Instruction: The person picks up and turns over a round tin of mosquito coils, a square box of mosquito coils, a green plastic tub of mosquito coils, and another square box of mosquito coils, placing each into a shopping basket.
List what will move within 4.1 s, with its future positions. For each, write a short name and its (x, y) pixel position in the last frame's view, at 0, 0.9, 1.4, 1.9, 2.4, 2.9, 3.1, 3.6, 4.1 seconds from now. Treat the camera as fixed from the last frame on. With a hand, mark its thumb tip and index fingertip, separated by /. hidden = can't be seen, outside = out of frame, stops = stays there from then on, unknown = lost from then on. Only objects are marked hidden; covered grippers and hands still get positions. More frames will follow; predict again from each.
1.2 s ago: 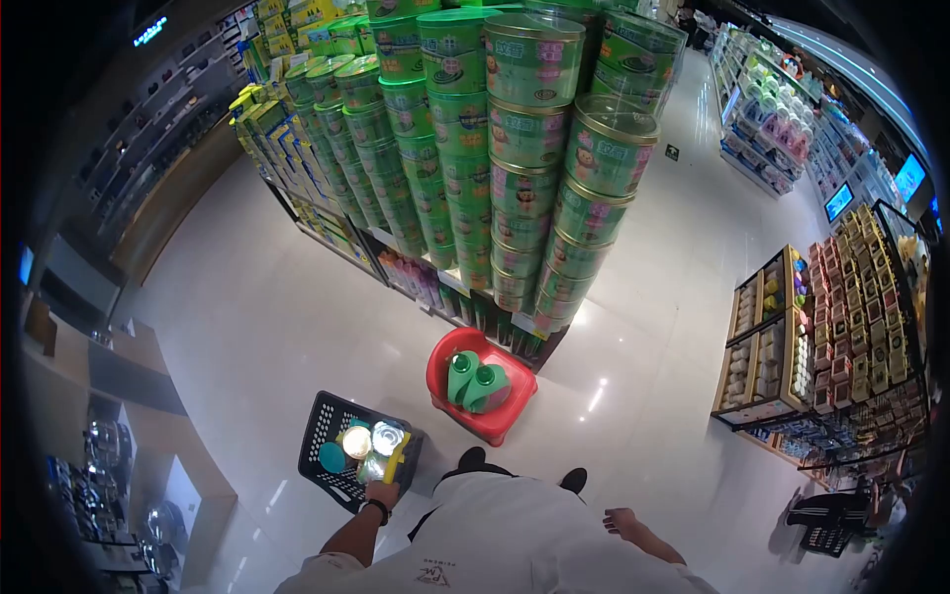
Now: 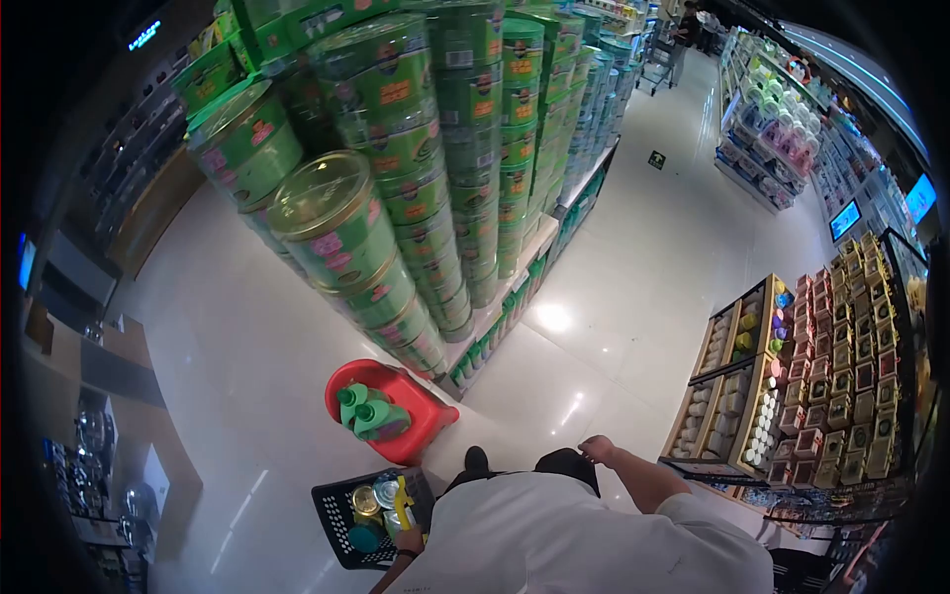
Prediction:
dark shopping basket with yellow handle: (371, 517) (487, 481) (561, 417) (606, 356) (623, 313) (625, 304) (623, 311) (595, 343) (595, 343)
green square box of mosquito coils: hidden hidden hidden hidden (634, 328) (634, 328) (634, 328) (615, 354) (609, 358)
left hand: (419, 534)/(417, 532) (532, 478)/(519, 481) (590, 404)/(592, 412) (619, 328)/(624, 335) (673, 301)/(670, 314) (691, 320)/(687, 327) (693, 334)/(689, 340) (613, 360)/(628, 380) (598, 367)/(622, 388)
right hand: (577, 445)/(578, 449) (657, 371)/(655, 377) (675, 297)/(674, 301) (659, 248)/(654, 252) (672, 244)/(669, 247) (648, 210)/(645, 214) (637, 198)/(634, 200) (633, 221)/(630, 224) (630, 244)/(629, 245)

